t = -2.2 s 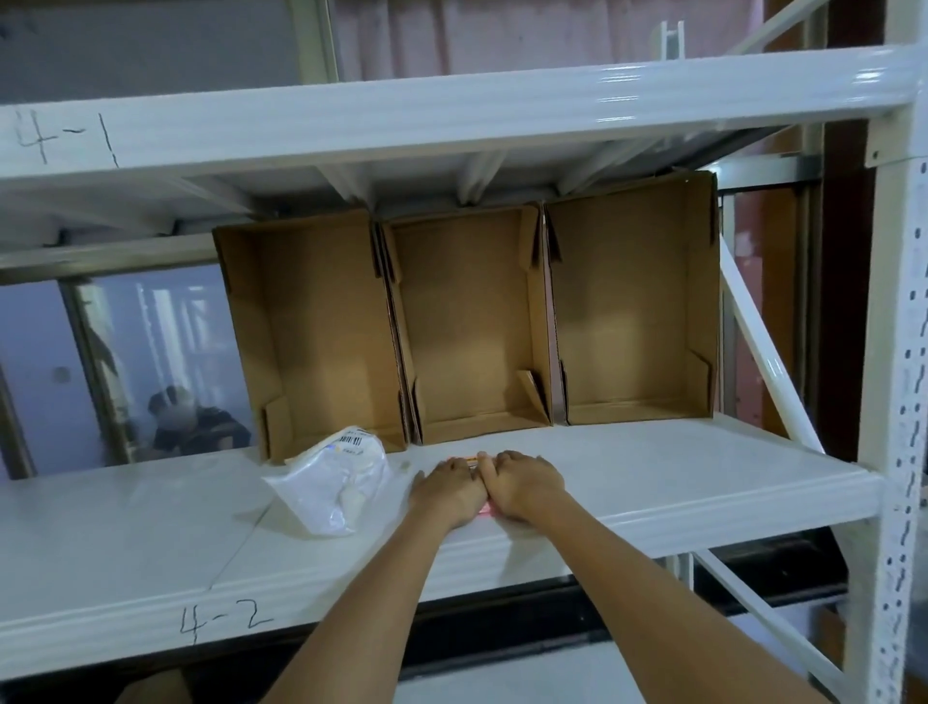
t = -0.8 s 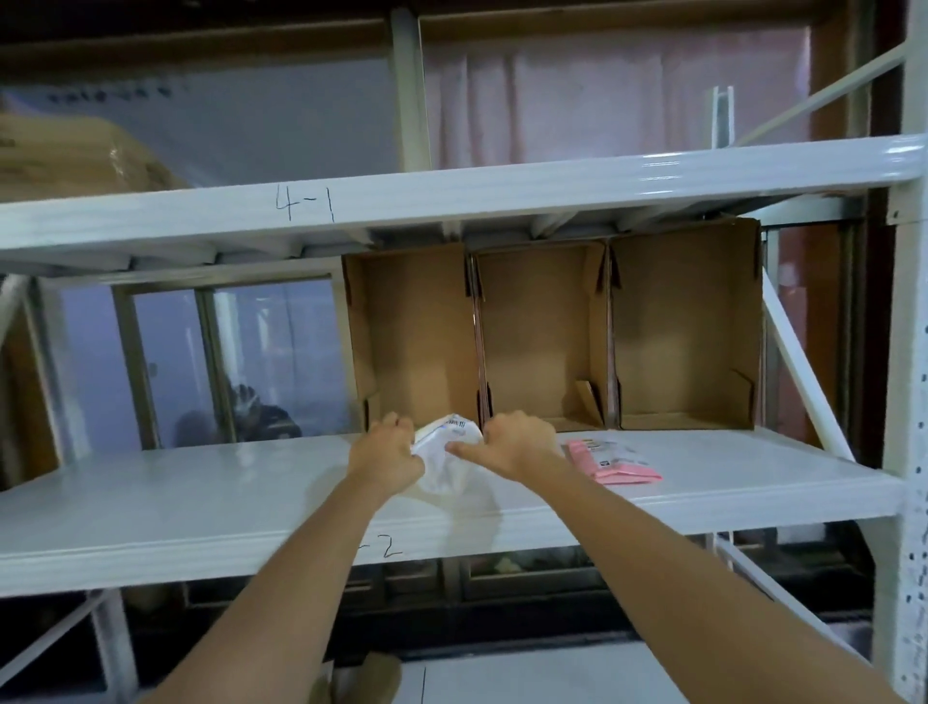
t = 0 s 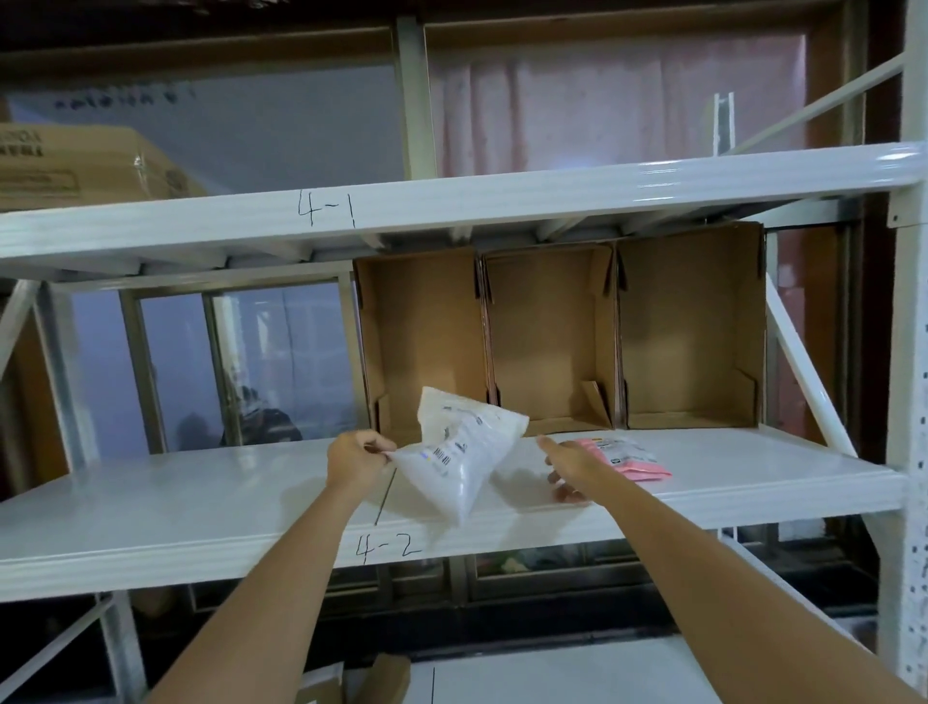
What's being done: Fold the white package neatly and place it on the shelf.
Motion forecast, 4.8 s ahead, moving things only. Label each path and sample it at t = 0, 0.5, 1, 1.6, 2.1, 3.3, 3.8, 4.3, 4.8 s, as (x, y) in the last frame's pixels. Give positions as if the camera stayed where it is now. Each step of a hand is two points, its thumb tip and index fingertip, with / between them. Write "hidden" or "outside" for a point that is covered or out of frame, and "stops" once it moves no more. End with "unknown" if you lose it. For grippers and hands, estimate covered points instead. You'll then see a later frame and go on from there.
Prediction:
white package: (461, 451) (451, 469) (485, 439) (487, 479) (491, 469) (495, 492) (494, 493) (502, 490) (494, 482)
left hand: (384, 463)/(395, 453) (387, 455)/(392, 443) (405, 459)/(414, 452) (456, 407)/(457, 411) (494, 462)/(485, 433) (482, 465)/(477, 454) (493, 470)/(476, 447) (493, 475)/(482, 456) (494, 485)/(486, 463)
right hand: (536, 434)/(544, 464) (519, 480)/(522, 479) (570, 425)/(560, 426) (503, 424)/(502, 432) (495, 454)/(494, 432) (502, 446)/(513, 455) (496, 450)/(512, 447) (504, 452)/(527, 441) (486, 478)/(491, 461)

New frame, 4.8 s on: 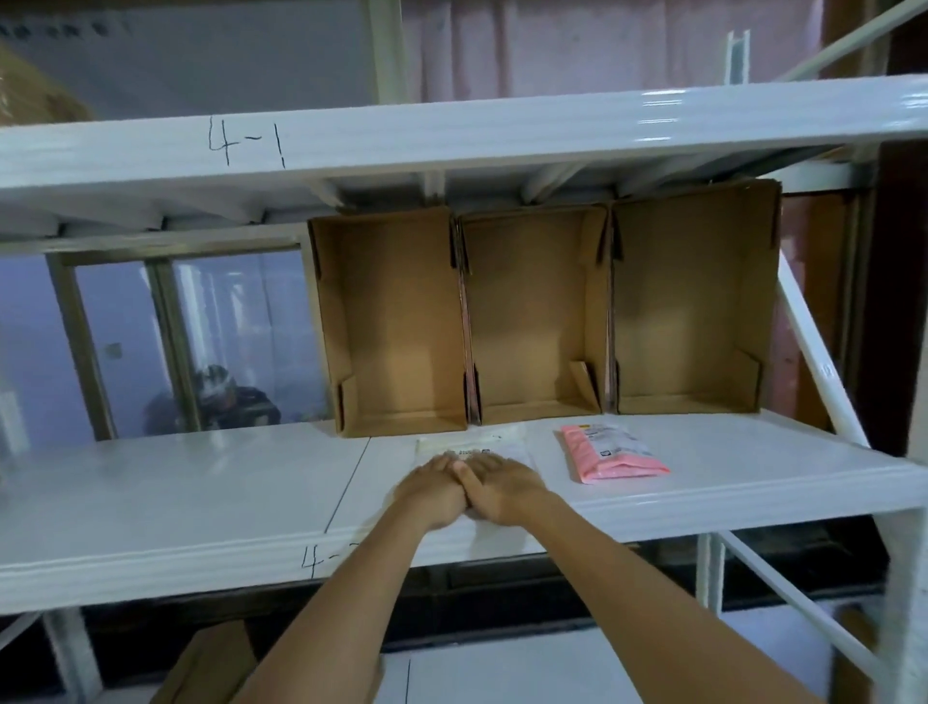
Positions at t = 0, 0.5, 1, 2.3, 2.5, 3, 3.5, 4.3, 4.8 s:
white package: (471, 473) (470, 474) (474, 468) (472, 473) (473, 476) (475, 473) (471, 472) (489, 472) (463, 428)
left hand: (468, 482)/(461, 456) (448, 476)/(437, 460) (477, 474)/(471, 438) (470, 450)/(447, 430) (468, 443)/(438, 432) (470, 470)/(456, 446) (460, 472)/(448, 450) (413, 442)/(425, 452) (441, 414)/(456, 417)
right hand: (459, 475)/(466, 453) (476, 477)/(499, 485) (453, 439)/(455, 438) (471, 438)/(482, 431) (479, 441)/(503, 427) (480, 442)/(500, 427) (477, 475)/(484, 451) (438, 449)/(467, 451) (494, 427)/(505, 429)

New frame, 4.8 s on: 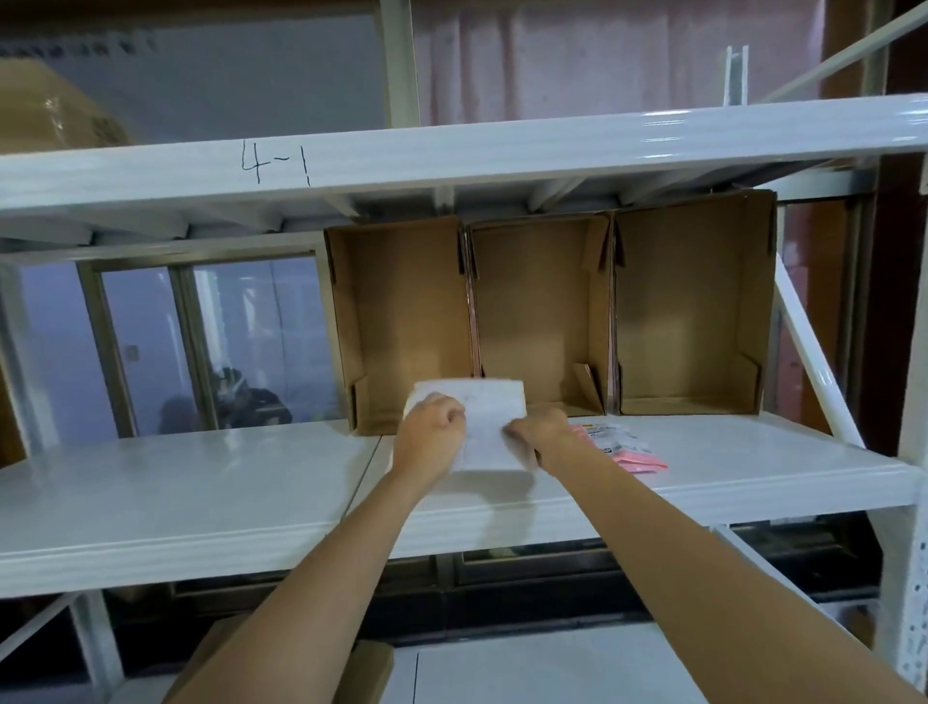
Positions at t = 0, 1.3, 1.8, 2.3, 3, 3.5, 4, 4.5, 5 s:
white package: (471, 425) (479, 476) (485, 477) (479, 475) (471, 470) (477, 471) (477, 474) (482, 474) (477, 468)
left hand: (451, 412)/(464, 415) (464, 450)/(446, 435) (480, 461)/(469, 441) (488, 491)/(479, 461) (449, 473)/(443, 454) (470, 444)/(469, 436) (474, 442)/(442, 433) (474, 468)/(462, 448) (451, 467)/(443, 451)
right hand: (500, 425)/(511, 427) (484, 449)/(512, 431) (489, 453)/(514, 434) (467, 447)/(471, 461) (493, 470)/(503, 447) (475, 430)/(479, 418) (477, 440)/(503, 430) (480, 434)/(502, 431) (505, 470)/(525, 449)

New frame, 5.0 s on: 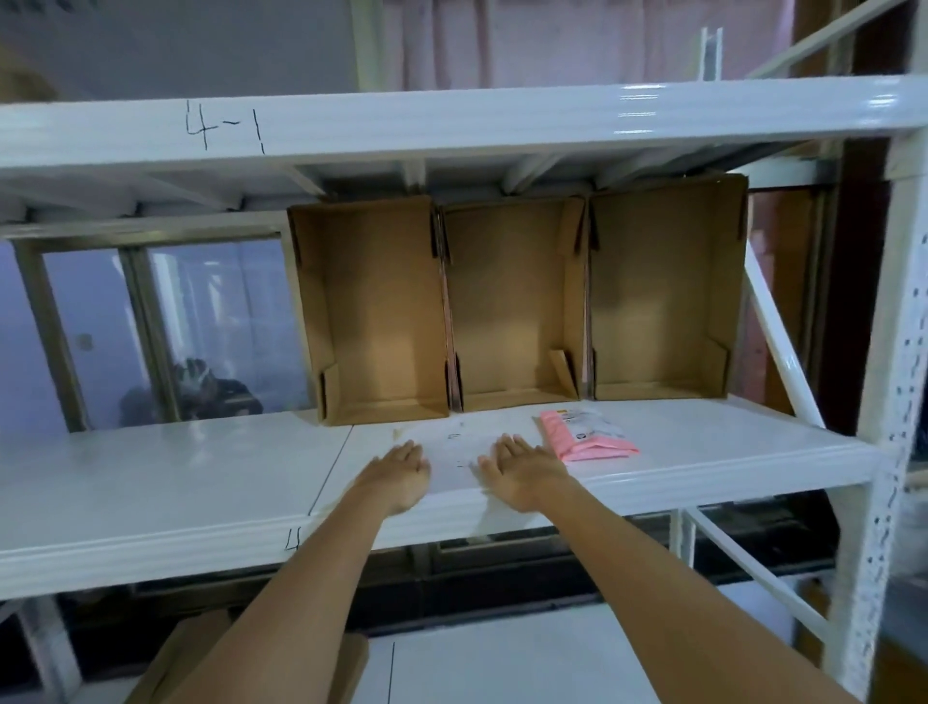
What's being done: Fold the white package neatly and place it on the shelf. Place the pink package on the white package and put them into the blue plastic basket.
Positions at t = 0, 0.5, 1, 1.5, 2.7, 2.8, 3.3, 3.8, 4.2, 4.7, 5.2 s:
pink package: (586, 434) (587, 432) (601, 430) (499, 436) (474, 435) (470, 438) (528, 472) (612, 645) outside outside outside
white package: (451, 456) (473, 459) (430, 422) (492, 472) (480, 451) (477, 452) (536, 487) (631, 659) outside outside outside
left hand: (424, 456)/(416, 439) (507, 495)/(481, 457) (414, 416)/(435, 425) (511, 470)/(533, 527) (466, 440)/(456, 430) (460, 441)/(453, 428) (522, 483)/(510, 462) (615, 690)/(604, 645) outside outside outside
right hand: (480, 458)/(500, 435) (546, 444)/(560, 411) (597, 450)/(613, 444) (538, 420)/(539, 430) (495, 448)/(505, 440) (488, 449)/(495, 440) (554, 489)/(557, 474) (660, 671)/(658, 648) outside outside outside

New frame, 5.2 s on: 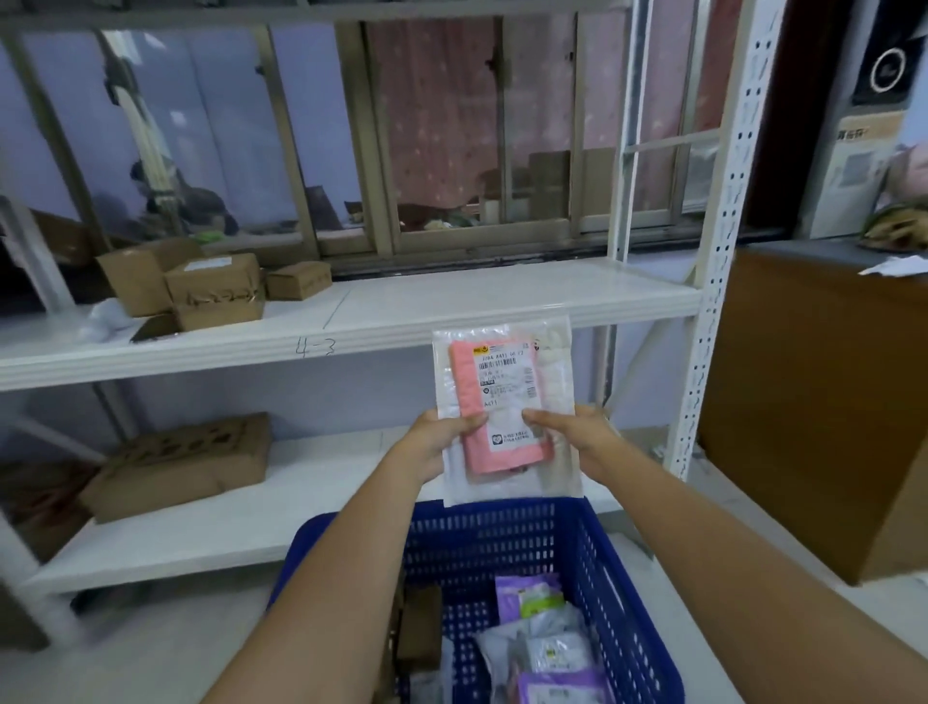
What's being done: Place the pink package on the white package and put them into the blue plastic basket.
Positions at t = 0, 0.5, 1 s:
pink package: (502, 404) (531, 538) (554, 647)
white package: (508, 411) (537, 547) (559, 655)
left hand: (498, 414)/(481, 406) (523, 552)/(516, 536) (547, 658)/(531, 639)
right hand: (522, 418)/(530, 406) (550, 533)/(556, 530) (571, 638)/(584, 641)

